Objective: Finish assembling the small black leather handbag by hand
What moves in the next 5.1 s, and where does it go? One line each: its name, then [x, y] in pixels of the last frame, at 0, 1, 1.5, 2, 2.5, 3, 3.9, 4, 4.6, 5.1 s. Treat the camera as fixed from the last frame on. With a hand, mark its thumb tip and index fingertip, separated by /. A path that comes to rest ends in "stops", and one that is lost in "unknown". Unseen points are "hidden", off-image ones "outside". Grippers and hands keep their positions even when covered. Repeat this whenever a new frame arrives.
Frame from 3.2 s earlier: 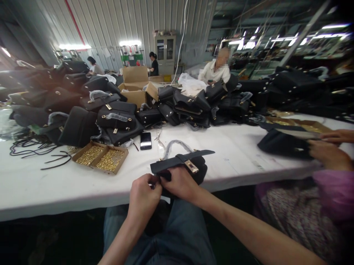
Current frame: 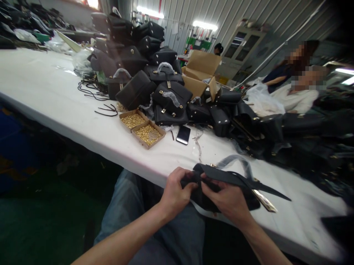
left hand: [195, 185]/[195, 178] [192, 183]/[189, 175] [193, 184]/[192, 176] [192, 183]/[194, 175] [192, 184]/[193, 179] [192, 186]/[193, 182] [218, 217]/[198, 176] [218, 219]/[198, 174] [201, 206]/[190, 173] [210, 210]/[194, 177]
right hand: [202, 182]/[201, 177] [201, 182]/[202, 178] [202, 185]/[204, 179] [201, 185]/[203, 180] [203, 191]/[203, 179] [202, 187]/[202, 178] [203, 183]/[202, 175] [204, 183]/[201, 174] [204, 184]/[196, 182] [202, 183]/[193, 177]

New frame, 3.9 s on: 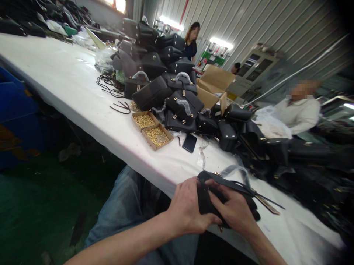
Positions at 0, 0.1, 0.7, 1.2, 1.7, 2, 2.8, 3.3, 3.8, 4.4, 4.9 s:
small black leather handbag: [226, 199] [225, 198] [225, 198] [225, 200] [229, 200] [228, 200] [233, 202] [227, 202] [217, 206] [237, 198] [239, 204]
left hand: [223, 227]/[206, 184] [222, 229]/[206, 182] [204, 214]/[197, 180] [215, 219]/[202, 184] [215, 208]/[206, 185] [218, 234]/[220, 201] [210, 220]/[215, 203] [201, 203]/[199, 198] [184, 193]/[188, 184] [206, 175]/[212, 177] [208, 178]/[210, 183]
right hand: [209, 192]/[207, 184] [209, 191]/[207, 183] [210, 192]/[202, 189] [209, 192]/[200, 184] [209, 192]/[202, 182] [211, 190]/[206, 179] [215, 192]/[205, 186] [206, 198]/[195, 190] [192, 192]/[183, 178] [214, 177]/[206, 165] [217, 182]/[210, 169]

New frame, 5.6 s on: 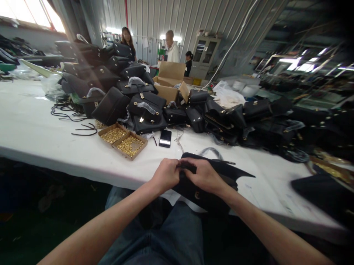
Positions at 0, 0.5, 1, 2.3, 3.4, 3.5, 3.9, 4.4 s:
left hand: [180, 168]/[181, 172] [180, 169]/[182, 171] [180, 171]/[181, 172] [178, 171]/[180, 172] [179, 177]/[178, 180] [179, 176]/[178, 179] [178, 175]/[177, 178] [178, 173]/[177, 176]
right hand: [186, 169]/[178, 161] [185, 170]/[178, 162] [184, 170]/[179, 164] stops

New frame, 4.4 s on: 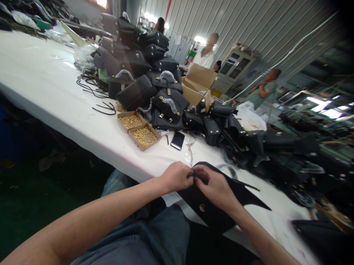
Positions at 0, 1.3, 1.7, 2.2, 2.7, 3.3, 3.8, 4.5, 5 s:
left hand: [191, 178]/[189, 181] [191, 178]/[190, 180] [191, 178]/[191, 181] [191, 179]/[189, 181] [190, 178]/[189, 180] [191, 178]/[189, 180] [191, 175]/[190, 176] [191, 178]/[190, 180] [199, 177]/[197, 180]
right hand: [196, 178]/[192, 172] [195, 179]/[193, 171] [194, 178]/[193, 172] [194, 178]/[193, 172] [195, 178]/[192, 172] [197, 178]/[192, 171] [196, 175]/[196, 170] [196, 177]/[194, 171] [204, 180]/[202, 170]

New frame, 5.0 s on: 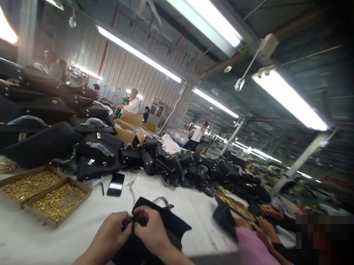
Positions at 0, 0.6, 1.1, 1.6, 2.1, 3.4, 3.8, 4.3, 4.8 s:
small black leather handbag: [152, 236] [148, 243] [150, 242] [149, 240] [148, 242] [148, 239] stops
left hand: [131, 224]/[131, 229] [130, 223]/[130, 228] [127, 227]/[127, 231] [125, 227]/[128, 228] [124, 228]/[128, 228] [126, 224]/[126, 229] [126, 225]/[125, 230] [127, 224]/[127, 227] [128, 220]/[129, 221]
right hand: [136, 225]/[133, 214] [135, 224]/[133, 213] [133, 224]/[130, 215] [131, 222]/[129, 214] [130, 224]/[127, 219] [132, 224]/[129, 216] [131, 223]/[129, 215] [132, 223]/[130, 217] [133, 220]/[131, 211]

